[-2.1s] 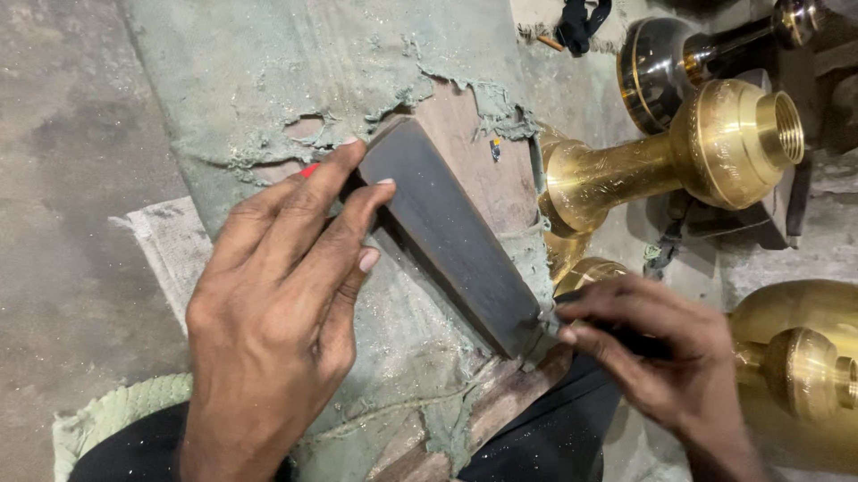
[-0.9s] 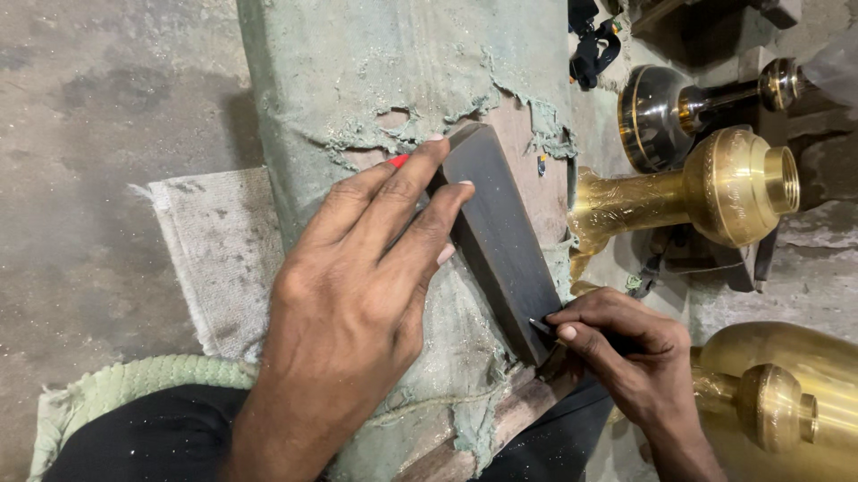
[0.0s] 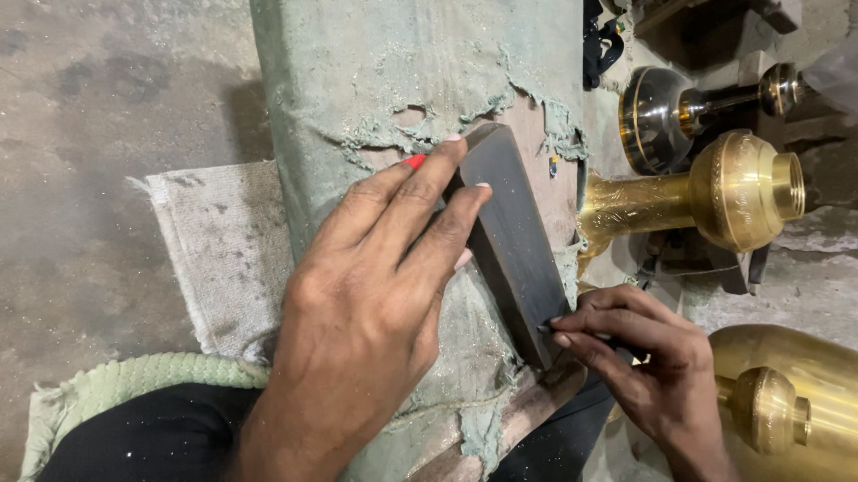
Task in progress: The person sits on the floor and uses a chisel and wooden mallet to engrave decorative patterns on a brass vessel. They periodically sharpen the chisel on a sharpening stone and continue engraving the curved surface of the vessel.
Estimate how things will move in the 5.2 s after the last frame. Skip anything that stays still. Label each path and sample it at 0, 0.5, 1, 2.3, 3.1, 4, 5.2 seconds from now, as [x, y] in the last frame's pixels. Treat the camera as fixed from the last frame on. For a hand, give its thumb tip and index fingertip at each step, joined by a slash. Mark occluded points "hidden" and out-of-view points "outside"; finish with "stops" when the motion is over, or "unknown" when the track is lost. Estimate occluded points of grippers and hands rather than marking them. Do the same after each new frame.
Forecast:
dark gray sharpening stone: [512, 245] [513, 241] [512, 244] [522, 252] [528, 255] [528, 258] [539, 259]
dark metal chisel: [606, 343] [607, 344] [607, 347] [596, 343] [612, 366] [616, 364] [609, 356]
right hand: [568, 346]/[564, 323] [569, 347]/[559, 318] [566, 342]/[556, 315] [575, 339]/[554, 320] [574, 324]/[555, 317] stops

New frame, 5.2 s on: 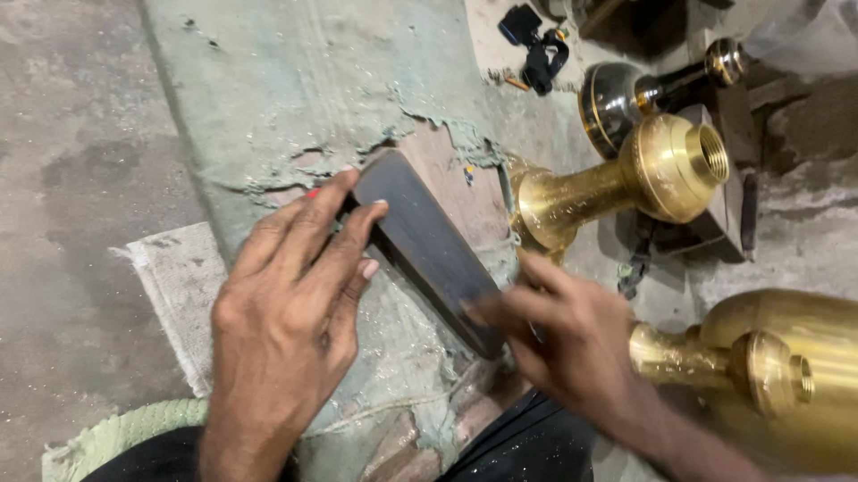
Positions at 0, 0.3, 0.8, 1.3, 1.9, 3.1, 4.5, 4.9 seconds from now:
dark gray sharpening stone: [429, 252] [429, 252] [433, 252] [429, 252] [430, 253] [431, 253] [374, 322] outside
dark metal chisel: [534, 331] [535, 332] [552, 352] [532, 334] [533, 338] hidden hidden hidden
left hand: [360, 267]/[372, 205] [360, 270]/[369, 207] [364, 272]/[377, 209] [362, 274]/[373, 213] [366, 267]/[378, 214] [372, 270]/[382, 212] [341, 374]/[326, 276] outside
right hand: [500, 307]/[485, 308] [495, 309]/[478, 304] [498, 319]/[487, 314] [500, 317]/[485, 316] [500, 318]/[488, 316] [522, 316]/[488, 315] [623, 301]/[604, 318] [574, 313]/[580, 312]

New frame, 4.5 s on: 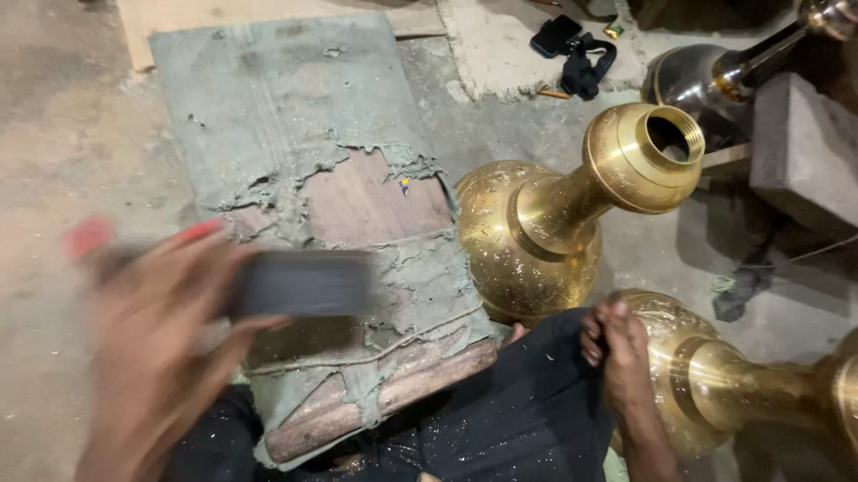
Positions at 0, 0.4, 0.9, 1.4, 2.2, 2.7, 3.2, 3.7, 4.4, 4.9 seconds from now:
dark gray sharpening stone: [248, 284] outside hidden hidden hidden hidden outside stops
dark metal chisel: hidden hidden [652, 233] [667, 216] hidden hidden hidden hidden hidden hidden
engraved brass vessel: [563, 214] [563, 214] [562, 213] [563, 208] [581, 216] [663, 199] [856, 218] [500, 419] [414, 374] [405, 368]
low wooden bench covered in torn green cloth: [322, 221] [322, 221] [322, 221] [330, 179] [342, 132] stops
left hand: [262, 328]/[237, 258] [74, 439]/[4, 463] [284, 398]/[264, 398] [344, 314]/[337, 307] [514, 233]/[499, 202] [779, 134]/[719, 71] outside unknown
right hand: [614, 302]/[599, 321] [554, 313]/[566, 312] [586, 209]/[663, 212] [577, 186]/[712, 185] [604, 156]/[735, 161] [753, 150]/outside outside [631, 384]/[635, 331] outside/[565, 472] outside/[535, 471]

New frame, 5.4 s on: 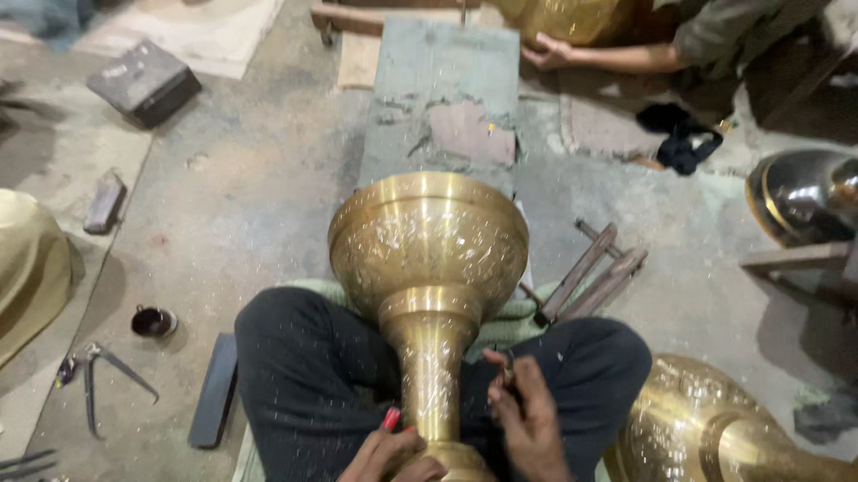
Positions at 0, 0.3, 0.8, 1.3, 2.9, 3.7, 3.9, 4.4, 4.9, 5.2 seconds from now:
dark metal chisel: [508, 372] [479, 370] [483, 331] [354, 351] [419, 186] [459, 211] [465, 213] [469, 214] stops
engraved brass vessel: [429, 311] [425, 317] [415, 305] [434, 331] [432, 323] stops
wooden stick mallet: hidden hidden hidden hidden hidden [674, 265] [638, 245] [636, 164] [608, 213] [554, 208]
left hand: [435, 466]/[424, 445] [433, 454]/[444, 434] [427, 346]/[461, 299] [366, 365]/[373, 340] [418, 208]/[420, 165] [450, 229]/[466, 191] [452, 233]/[470, 195] [452, 232]/[474, 193] [453, 231]/[476, 200] [457, 232]/[479, 198]
right hand: [491, 392]/[490, 360] [491, 380]/[483, 370] [506, 372]/[511, 341] [500, 481]/[493, 445] unknown

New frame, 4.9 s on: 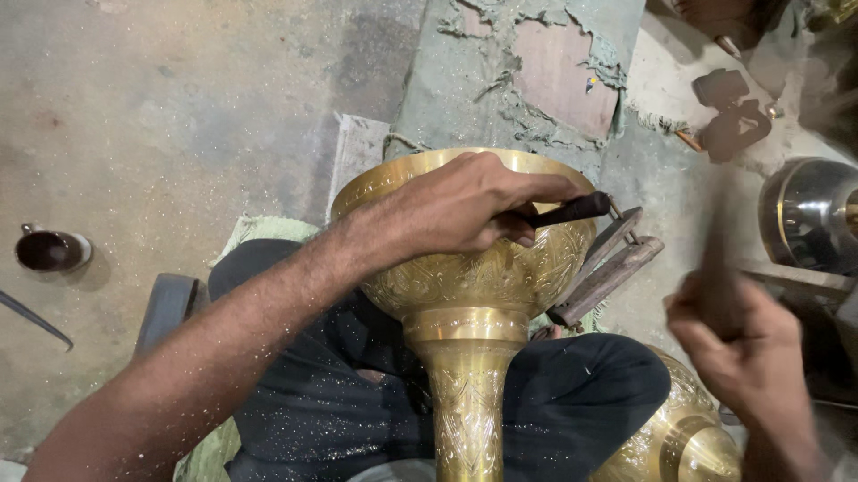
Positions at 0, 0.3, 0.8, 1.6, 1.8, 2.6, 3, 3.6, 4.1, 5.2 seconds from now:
dark metal chisel: [563, 213] [562, 212] [560, 213] [554, 216] [553, 215] [548, 218] [547, 220] [544, 220] [541, 222] [535, 226]
wooden stick mallet: [724, 248] [653, 219] [655, 214] [732, 225] [728, 218] [787, 212] [722, 220] [785, 217] [780, 228] [622, 218]
left hand: [524, 224]/[572, 194] [530, 228]/[579, 194] [521, 223]/[573, 190] [523, 227]/[562, 192] [520, 236]/[564, 194] [514, 233]/[561, 197] [514, 235]/[559, 201] [511, 239]/[550, 207] [504, 238]/[553, 205] [498, 236]/[541, 207]
right hand: [674, 314]/[681, 295] [669, 308]/[684, 288] [669, 299]/[681, 287] [661, 295]/[675, 278] [665, 296]/[680, 281] [663, 296]/[680, 284] [662, 296]/[685, 285] [667, 296]/[684, 288] [656, 293]/[680, 286] [665, 312]/[683, 295]

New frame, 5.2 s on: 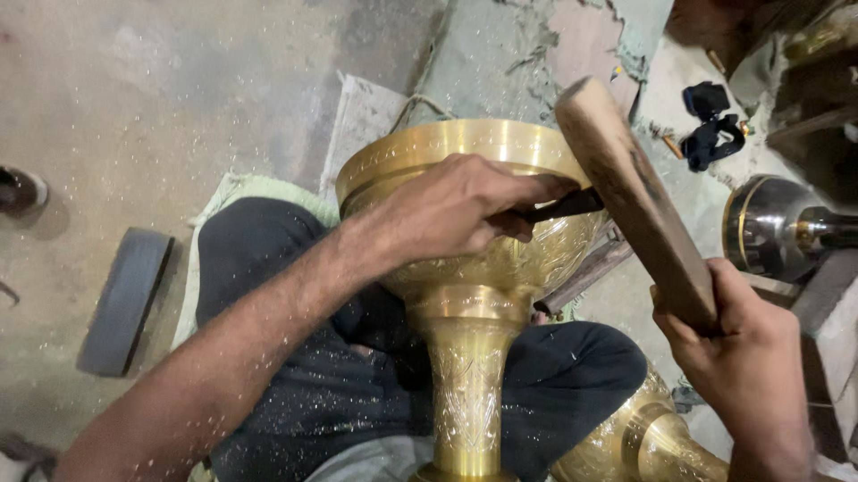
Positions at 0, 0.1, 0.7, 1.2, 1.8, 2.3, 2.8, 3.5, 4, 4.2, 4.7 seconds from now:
dark metal chisel: [559, 208] [559, 207] [556, 210] [548, 213] [540, 218] [534, 220] [528, 222] [523, 218] [520, 220] [517, 221] [511, 221]
wooden stick mallet: [638, 208] [722, 228] [729, 266] [776, 247] [630, 209] [633, 211] [624, 208] [619, 220] [680, 250] [802, 233] [798, 207]
left hand: [519, 214]/[568, 188] [514, 215]/[571, 185] [512, 213]/[579, 192] [500, 219]/[562, 203] [485, 226]/[553, 199] [492, 228]/[557, 203] [481, 232]/[549, 207] [484, 228]/[539, 200] [469, 233]/[533, 202] [482, 234]/[531, 200] [494, 242]/[526, 199]

